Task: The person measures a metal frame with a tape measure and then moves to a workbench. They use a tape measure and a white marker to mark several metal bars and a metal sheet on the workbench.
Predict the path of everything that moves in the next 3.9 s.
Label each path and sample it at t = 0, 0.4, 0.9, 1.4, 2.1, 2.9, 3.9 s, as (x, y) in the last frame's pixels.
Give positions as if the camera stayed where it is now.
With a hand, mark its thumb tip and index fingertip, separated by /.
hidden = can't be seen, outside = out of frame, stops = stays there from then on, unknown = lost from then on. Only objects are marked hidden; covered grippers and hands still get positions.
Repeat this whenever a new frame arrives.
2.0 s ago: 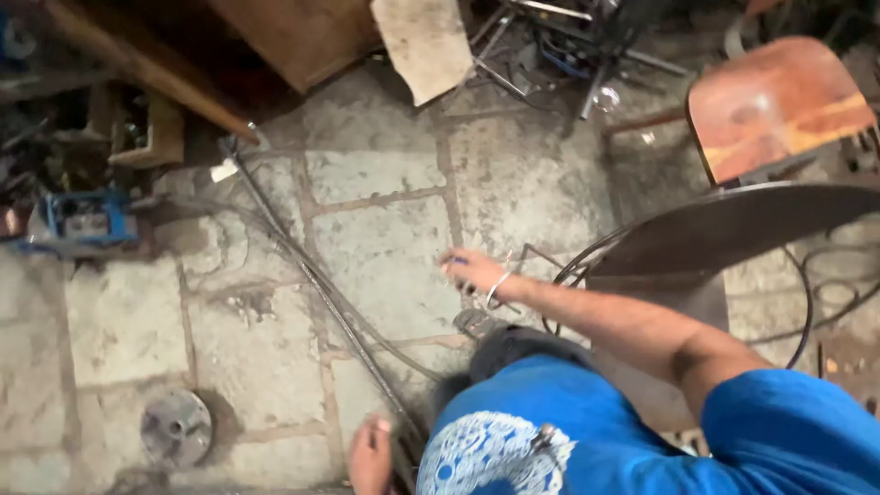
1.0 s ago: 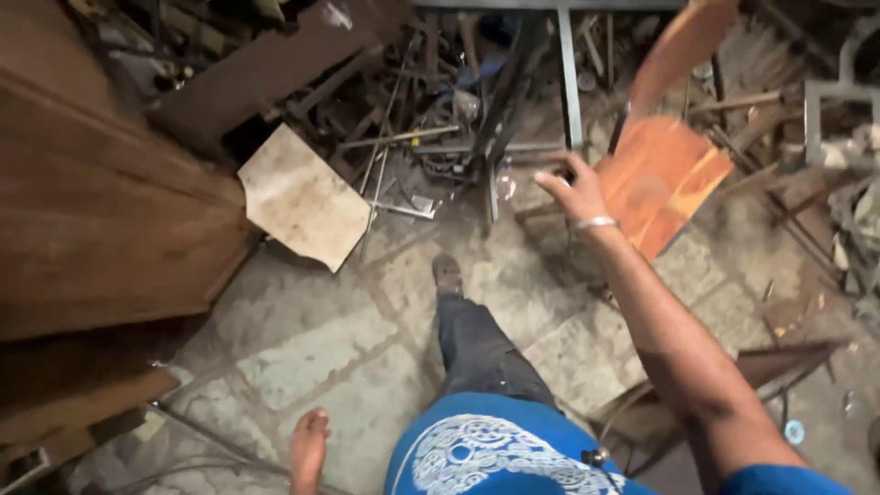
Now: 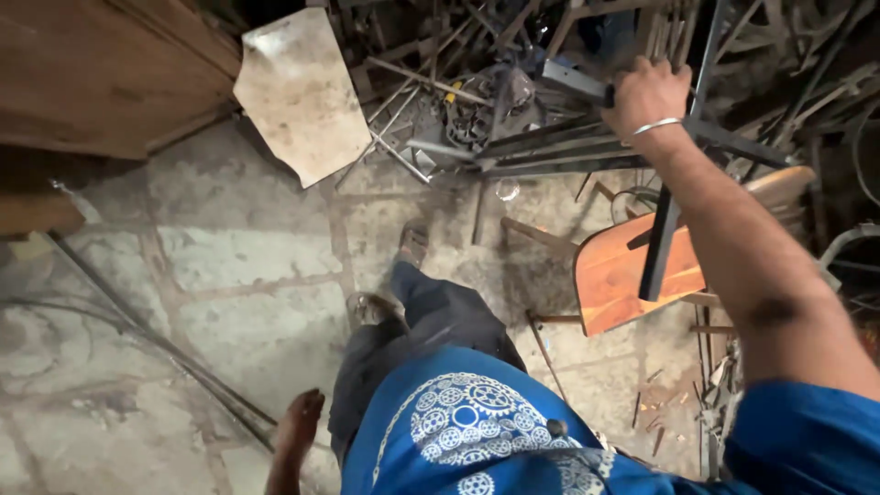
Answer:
white tape measure: hidden hidden hidden hidden (562, 206) (589, 315) (581, 359)
metal frame with cross-shaped ends: (605, 142) (542, 163) (462, 225) (391, 280) (309, 258) (393, 228) (446, 242)
left hand: (319, 397)/(316, 392) (307, 328)/(309, 330) (253, 264)/(285, 262) (143, 442)/(154, 427) (276, 323)/(236, 306) (413, 265)/(396, 249) (455, 293)/(446, 277)
right hand: (606, 117)/(625, 91) (598, 152)/(638, 122) unknown

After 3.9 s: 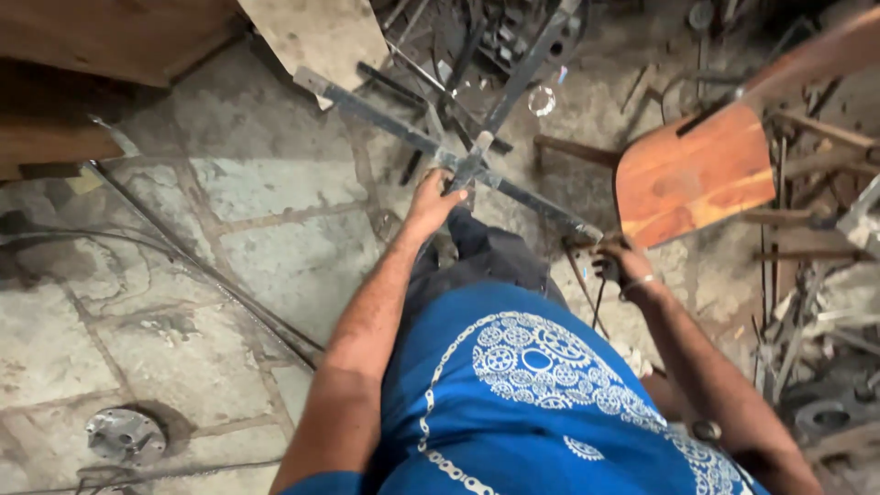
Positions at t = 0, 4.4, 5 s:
white tape measure: (606, 265) (456, 316) (437, 286)
metal frame with cross-shaped ends: (461, 148) hidden (496, 181)
right hand: (604, 246)/(604, 239) (468, 308)/(463, 311) (437, 278)/(438, 281)

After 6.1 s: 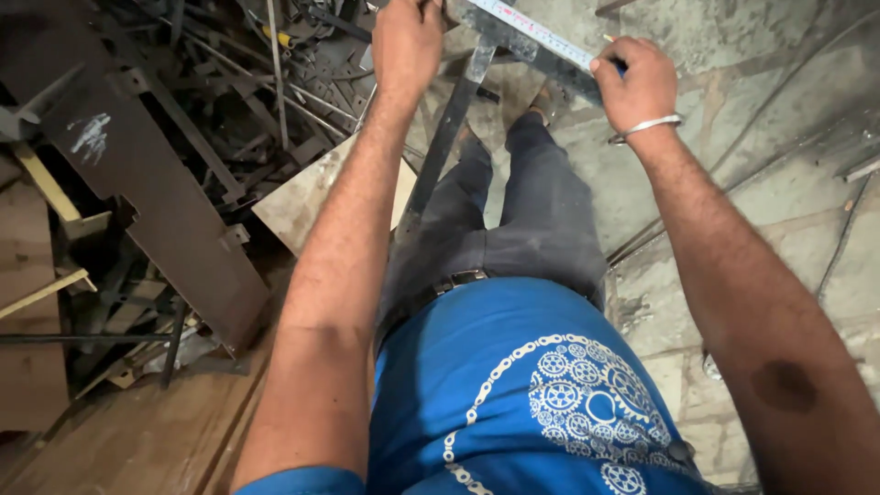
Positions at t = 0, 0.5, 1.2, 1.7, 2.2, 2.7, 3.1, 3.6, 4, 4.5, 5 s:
white tape measure: (609, 69) (602, 71) (592, 77) stops
left hand: outside/(432, 5) outside/(429, 3) outside/(447, 10) outside outside outside outside outside outside stops
right hand: (598, 66)/(605, 65) (590, 69)/(598, 68) (577, 75)/(592, 68) stops

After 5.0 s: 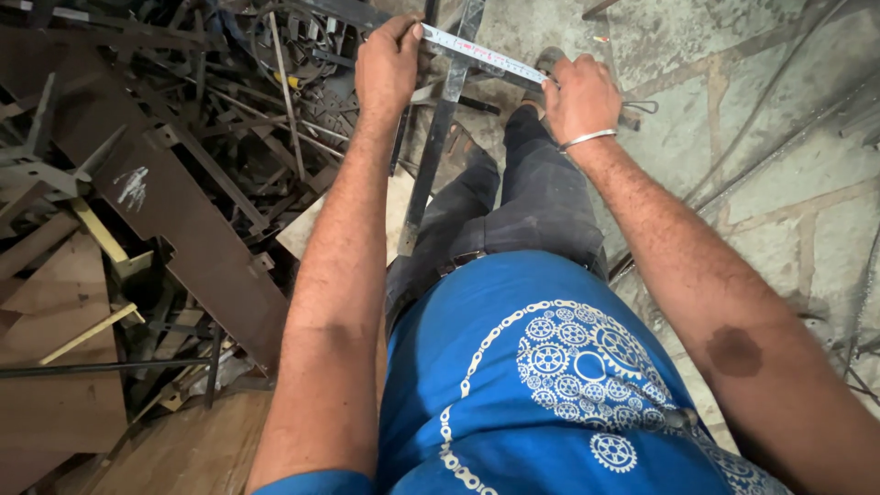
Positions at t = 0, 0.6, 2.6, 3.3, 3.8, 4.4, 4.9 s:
white tape measure: (553, 83) (552, 83) (448, 26) (449, 16) (449, 18) (555, 10) (654, 191)
left hand: (418, 27)/(416, 12) (419, 26)/(414, 15) (435, 82)/(423, 91) (438, 89)/(425, 90) (440, 91)/(422, 94) (441, 99)/(398, 62) (473, 93)/(437, 69)
right hand: (544, 86)/(558, 76) (545, 85)/(559, 76) (566, 9)/(577, 3) (547, 14)/(560, 6) unknown

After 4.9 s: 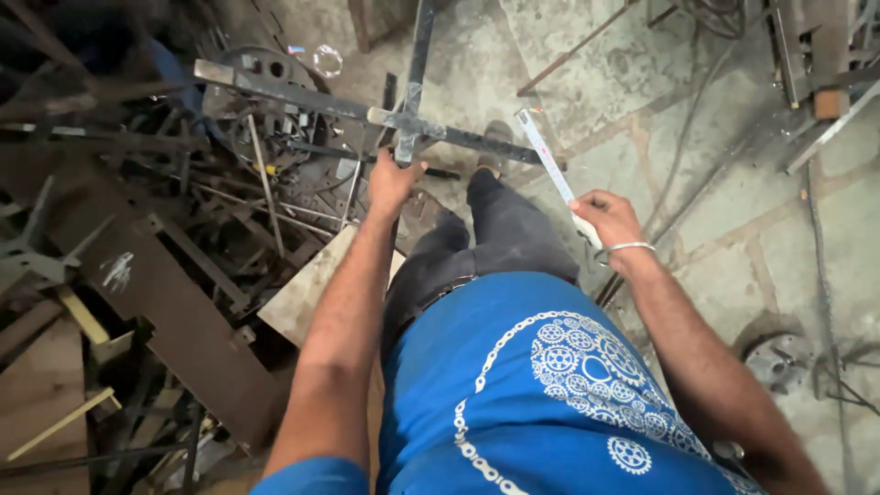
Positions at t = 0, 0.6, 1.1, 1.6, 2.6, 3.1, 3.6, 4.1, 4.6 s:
white tape measure: (587, 227) (616, 245) (627, 265) (667, 261) outside outside hidden hidden hidden
metal frame with cross-shaped ends: (400, 135) (359, 109) (371, 105) (360, 85) (350, 77) (350, 77) (350, 77) hidden hidden
left hand: (424, 163)/(392, 147) (371, 140)/(348, 116) (392, 126)/(363, 109) (399, 152)/(362, 137) outside outside outside outside outside
right hand: (572, 204)/(573, 208) (606, 216)/(606, 221) (617, 238)/(616, 243) (661, 237)/(658, 241) outside outside outside outside outside

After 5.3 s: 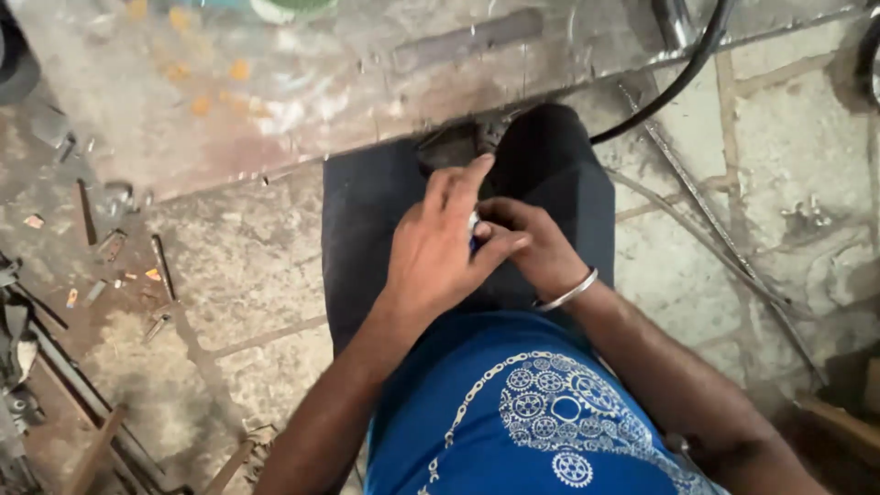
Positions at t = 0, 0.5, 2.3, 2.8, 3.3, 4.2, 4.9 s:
white tape measure: (476, 231) (333, 151) (385, 76) (386, 76) (385, 76) (384, 75) (384, 94)
white chalk marker: hidden hidden hidden (497, 12) (489, 19) (505, 2) (554, 10)
short flat metal bar: (467, 41) (467, 41) (467, 41) (467, 41) (467, 41) (467, 41) (457, 61)
left hand: (522, 228)/(482, 150) (351, 149)/(338, 142) (396, 76)/(378, 66) (391, 75)/(376, 62) (388, 75)/(374, 63) (386, 74)/(374, 63) (391, 95)/(378, 88)
right hand: (483, 218)/(472, 207) (607, 75)/(600, 87) unknown

